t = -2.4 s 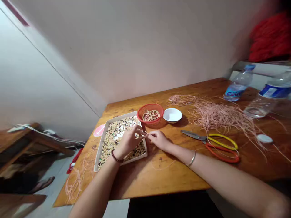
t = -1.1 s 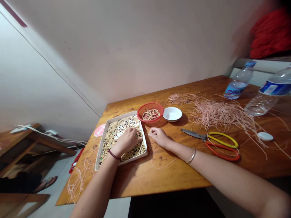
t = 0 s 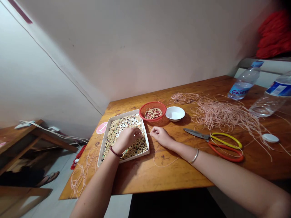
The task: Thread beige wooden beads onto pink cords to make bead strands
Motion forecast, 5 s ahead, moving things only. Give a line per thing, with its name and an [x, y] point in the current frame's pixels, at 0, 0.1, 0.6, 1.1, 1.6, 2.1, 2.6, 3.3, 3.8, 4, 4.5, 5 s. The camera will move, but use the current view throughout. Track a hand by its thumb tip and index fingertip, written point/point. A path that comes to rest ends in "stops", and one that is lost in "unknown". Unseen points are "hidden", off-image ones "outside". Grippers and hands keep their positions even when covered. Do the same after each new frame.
left hand: [141, 135]/[141, 136] [142, 135]/[141, 136] [145, 136]/[143, 137] [145, 136]/[143, 138] [145, 136]/[144, 136] [144, 136]/[144, 133] [144, 137]/[144, 133] [146, 136]/[144, 134] [147, 137]/[144, 135] [142, 135]/[142, 133] [145, 134]/[143, 131] [145, 135]/[142, 131]

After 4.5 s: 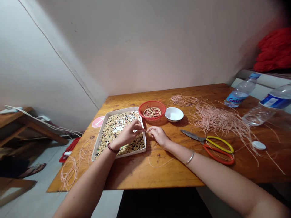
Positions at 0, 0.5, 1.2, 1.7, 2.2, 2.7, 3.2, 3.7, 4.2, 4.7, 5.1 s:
left hand: [143, 131]/[141, 129] [143, 132]/[140, 129] [145, 133]/[142, 131] [146, 132]/[141, 130] [137, 131]/[138, 129] [141, 141]/[139, 140] [140, 138]/[142, 138] [142, 139]/[142, 138] [142, 138]/[142, 136] stops
right hand: [150, 131]/[148, 133] [145, 133]/[150, 135] [147, 131]/[151, 133] [145, 131]/[144, 135] [149, 130]/[151, 132] [148, 125]/[155, 132] [144, 136]/[152, 139] stops

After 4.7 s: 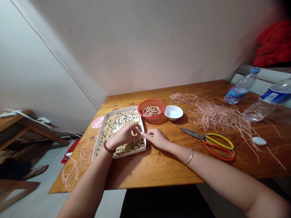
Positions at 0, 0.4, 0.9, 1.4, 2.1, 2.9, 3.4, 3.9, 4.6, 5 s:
left hand: [142, 137]/[141, 133] [142, 136]/[140, 134] [140, 130]/[139, 132] [138, 141]/[138, 140] [136, 131]/[136, 133] [142, 135]/[142, 134] [143, 134]/[141, 134] stops

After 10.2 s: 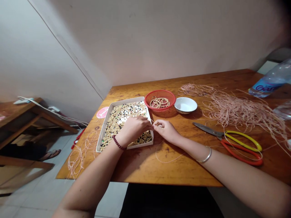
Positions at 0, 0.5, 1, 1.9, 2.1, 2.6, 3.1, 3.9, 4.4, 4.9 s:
left hand: [152, 126]/[150, 128] [153, 127]/[152, 125] [152, 127]/[154, 115] [153, 127]/[154, 117] [153, 127]/[154, 117] [152, 126]/[154, 116] [153, 127]/[155, 117] [154, 128]/[155, 121] stops
right hand: [153, 127]/[153, 129] [153, 127]/[154, 129] [157, 126]/[155, 128] [154, 125]/[158, 127] [155, 126]/[158, 128] [155, 125]/[159, 127] [155, 125]/[158, 127] [154, 125]/[157, 128] [153, 126]/[157, 128] [153, 126]/[159, 128]

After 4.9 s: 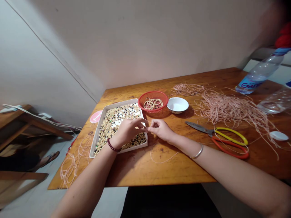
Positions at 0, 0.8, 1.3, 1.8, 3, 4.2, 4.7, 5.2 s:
pink cord with beige beads: [148, 130] [149, 129] [150, 128] [152, 125] [149, 125] [150, 127] stops
left hand: [147, 129]/[148, 123] [147, 129]/[148, 125] [148, 131]/[145, 129] [147, 128]/[148, 125] [146, 124]/[147, 124] [142, 131]/[142, 131] [140, 127]/[141, 127] [143, 126]/[143, 125]
right hand: [146, 128]/[153, 129] [146, 129]/[153, 129] [150, 127]/[153, 129] [153, 123]/[154, 125] [148, 118]/[148, 126] [149, 124]/[150, 128] [149, 125]/[150, 128] [148, 127]/[149, 129]

